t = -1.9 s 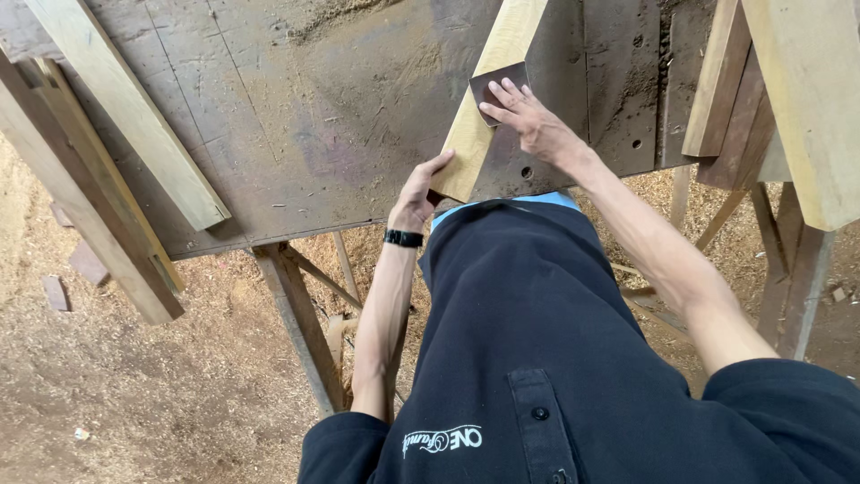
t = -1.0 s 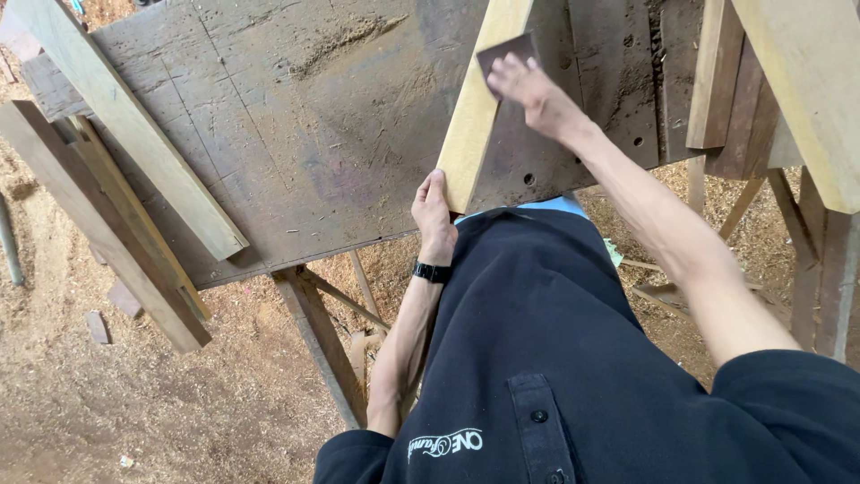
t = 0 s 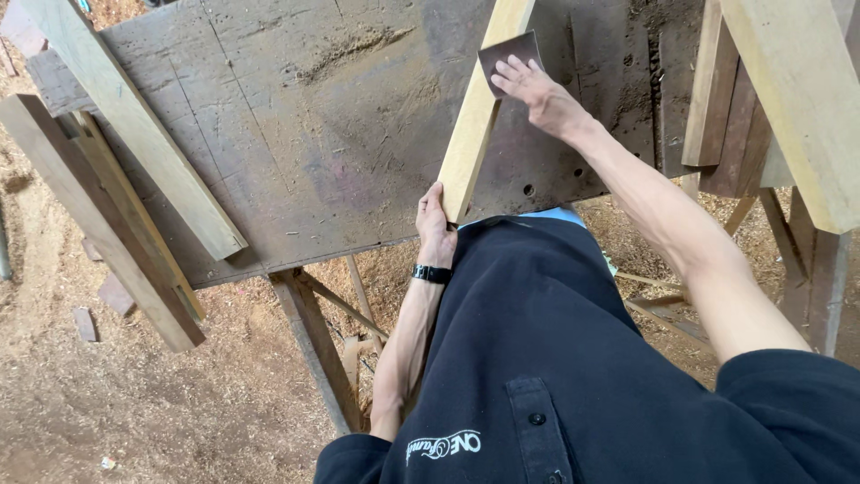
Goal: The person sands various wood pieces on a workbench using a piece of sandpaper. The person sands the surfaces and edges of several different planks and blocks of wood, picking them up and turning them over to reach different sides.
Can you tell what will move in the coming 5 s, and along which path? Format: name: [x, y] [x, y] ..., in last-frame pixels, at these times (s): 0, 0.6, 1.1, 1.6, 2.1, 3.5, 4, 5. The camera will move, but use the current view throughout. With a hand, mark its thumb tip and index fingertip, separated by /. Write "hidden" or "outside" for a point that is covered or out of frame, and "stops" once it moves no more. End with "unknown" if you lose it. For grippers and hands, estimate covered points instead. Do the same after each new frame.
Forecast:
light yellow wooden plank: [478, 108] [479, 100] [472, 106] [472, 108] [476, 104] [480, 108] [476, 115] [461, 139]
dark brown sandpaper sheet: [511, 63] [513, 52] [490, 64] [492, 64] [502, 64] [514, 52] [504, 49] [497, 88]
left hand: [436, 184]/[439, 190] [428, 184]/[433, 188] [425, 188]/[429, 192] [427, 186]/[431, 189] [433, 181]/[436, 185] [432, 186]/[433, 191] [422, 191]/[425, 197] [405, 214]/[407, 218]
right hand: [517, 91]/[488, 77] [506, 79]/[486, 59] [494, 87]/[467, 77] [502, 93]/[470, 86] [505, 90]/[481, 78] [532, 80]/[494, 81] [531, 76]/[491, 85] [512, 119]/[480, 101]

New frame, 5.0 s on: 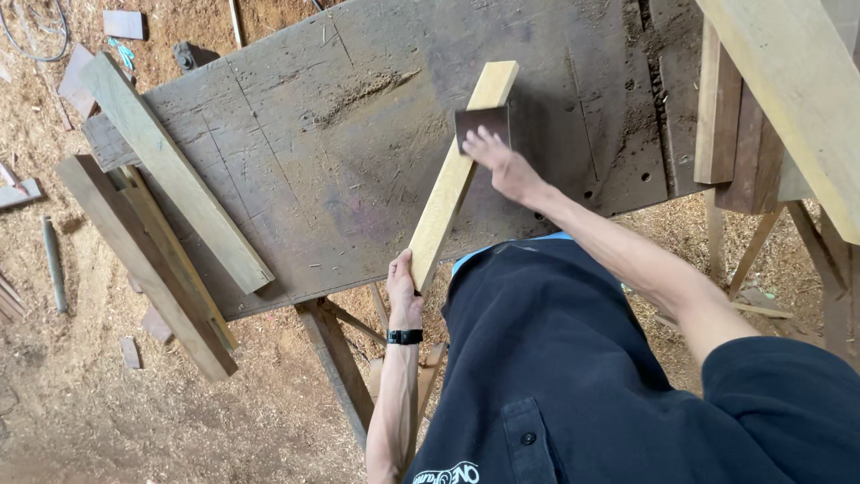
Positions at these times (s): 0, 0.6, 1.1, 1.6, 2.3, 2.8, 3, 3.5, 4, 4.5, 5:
light yellow wooden plank: [454, 177] [462, 166] [465, 159] [450, 113] [518, 132] [508, 116] [506, 146] [509, 146] [498, 144] [498, 133] [491, 132]
dark brown sandpaper sheet: [482, 130] [500, 93] [530, 72] [480, 72] [552, 81] [523, 119] [541, 48] [542, 7] [536, 36] [547, 1] [534, 66]
left hand: [405, 252]/[408, 256] [409, 242]/[410, 247] [408, 225]/[402, 225] [435, 107]/[367, 67] [492, 11]/outside [473, 36]/[516, 7] [463, 37]/[508, 16] [468, 37]/[516, 31] [457, 34]/[506, 4] [443, 34]/[500, 1] [428, 37]/[492, 3]
right hand: [499, 157]/[467, 143] [518, 121]/[481, 109] [536, 101]/[510, 81] [493, 133]/[483, 99] [533, 125]/[525, 110] [492, 151]/[490, 127] [495, 98]/[496, 66] [494, 85]/[496, 50] [491, 90]/[492, 61] [495, 82]/[493, 50] [495, 125]/[489, 101]

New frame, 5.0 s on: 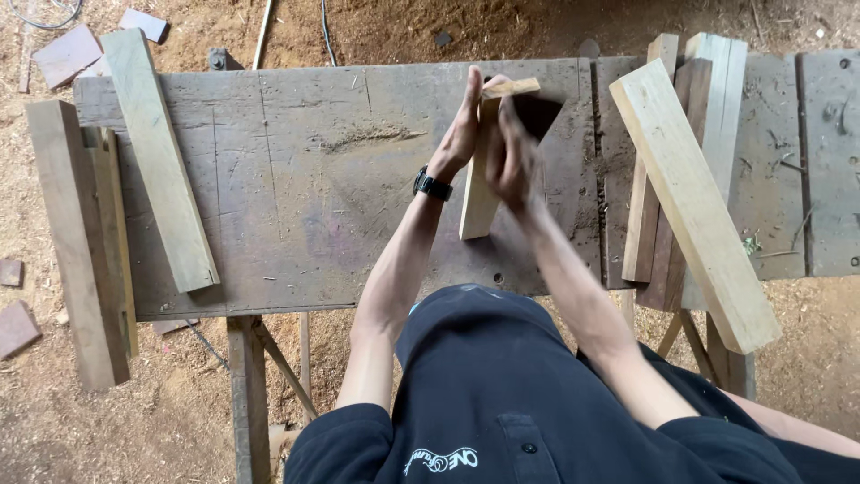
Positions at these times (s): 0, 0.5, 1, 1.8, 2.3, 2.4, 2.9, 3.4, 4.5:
dark brown sandpaper sheet: [535, 116] [532, 140] [518, 159] [518, 150] [539, 120] [570, 69] [558, 82] [512, 136] [535, 74]
left hand: [468, 75]/[509, 81] [480, 83]/[490, 73] [477, 85]/[482, 69] [469, 83]/[472, 67] [472, 79]/[479, 60] [472, 82]/[480, 64] [471, 82]/[473, 65] [473, 73]/[507, 89] [466, 98]/[512, 104]
right hand: [495, 150]/[500, 127] [502, 156]/[506, 134] [499, 166]/[503, 144] [506, 153]/[510, 130] [502, 144]/[505, 120] [522, 103]/[533, 74] [520, 111]/[526, 84] [480, 150]/[488, 120] [552, 88]/[547, 90]

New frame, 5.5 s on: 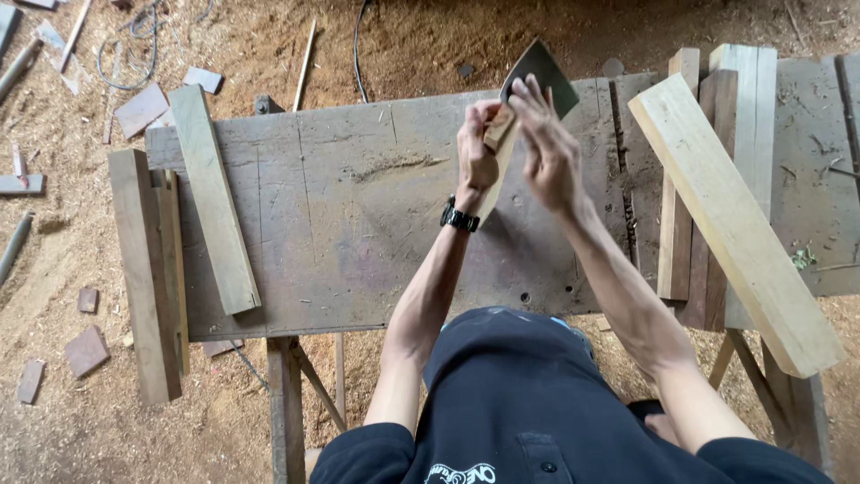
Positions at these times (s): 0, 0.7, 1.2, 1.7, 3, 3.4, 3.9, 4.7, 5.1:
light yellow wooden plank: [501, 159] [501, 157] [503, 145] [494, 161] [496, 174] [494, 172] [508, 138] hidden hidden
dark brown sandpaper sheet: [539, 82] [530, 83] [541, 59] [514, 92] [513, 110] [503, 110] [538, 57] [508, 98] [502, 107]
left hand: [469, 116]/[504, 106] [474, 108]/[504, 104] [474, 94]/[508, 85] [468, 94]/[504, 87] [497, 102]/[514, 98] [495, 97]/[514, 91] [480, 100]/[509, 94] [509, 108]/[517, 104] [518, 148]/[511, 127]
right hand: [523, 123]/[510, 99] [518, 125]/[506, 104] [533, 97]/[521, 73] [510, 128]/[493, 114] [505, 153]/[488, 140] [502, 145]/[481, 141] [540, 85]/[521, 72] [511, 138]/[490, 132] [519, 140]/[501, 144]

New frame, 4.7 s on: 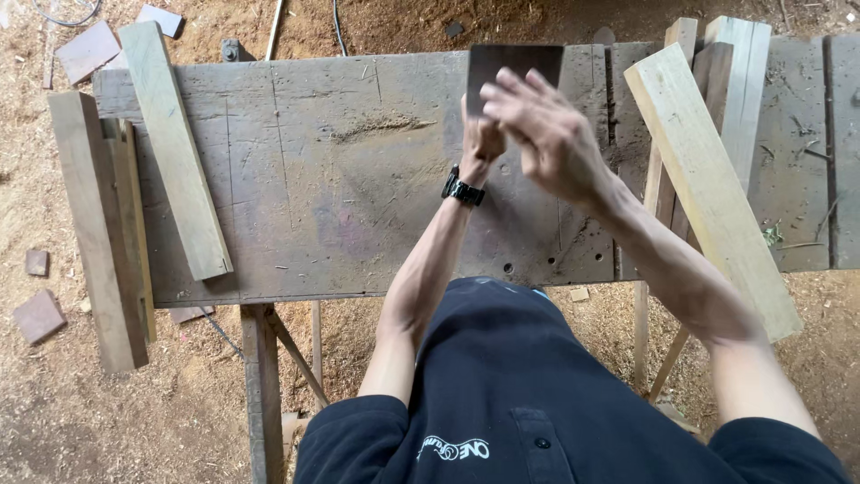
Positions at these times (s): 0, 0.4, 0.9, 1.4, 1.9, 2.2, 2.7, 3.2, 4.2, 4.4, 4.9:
dark brown sandpaper sheet: [513, 78] [507, 87] [544, 51] [525, 65] [514, 91] [513, 89] [539, 58] [524, 61] [508, 58] [495, 89] [529, 52]
left hand: [509, 89]/[515, 86] [514, 132]/[508, 109] [500, 98]/[520, 93] [512, 105]/[526, 102] [513, 98]/[527, 108] [521, 101]/[530, 99] [509, 100]/[525, 100] [513, 105]/[520, 106] [511, 114]/[504, 91] [502, 107]/[503, 89] [491, 103]/[521, 103]
right hand: [514, 121]/[493, 114] [522, 124]/[504, 128] [538, 69]/[519, 82] [542, 86]/[515, 95] [536, 124]/[509, 132] [536, 105]/[507, 114] [544, 87]/[524, 92] [541, 93]/[521, 96] [528, 84]/[513, 88] [515, 129]/[504, 130] [539, 83]/[529, 85]

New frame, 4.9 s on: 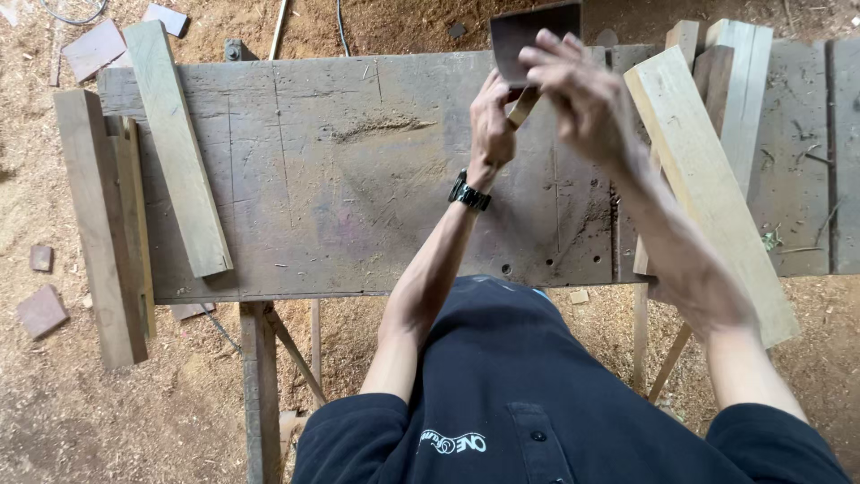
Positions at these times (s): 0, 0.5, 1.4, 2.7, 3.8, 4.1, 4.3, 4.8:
light yellow wooden plank: [520, 110] [511, 128] [500, 151] [484, 165] [476, 151] [476, 142] stops
dark brown sandpaper sheet: [535, 42] [515, 68] [496, 106] [504, 161] [487, 99] [480, 139] [492, 62] [488, 100]
left hand: [496, 94]/[526, 94] [497, 93]/[515, 90] [473, 56]/[486, 74] [483, 192]/[471, 170] stops
right hand: [545, 73]/[534, 76] [535, 97]/[525, 101] [505, 138]/[481, 128] [502, 180]/[506, 179] [475, 116]/[477, 116] [468, 153]/[470, 158] [479, 73]/[481, 79] [476, 107]/[478, 112]

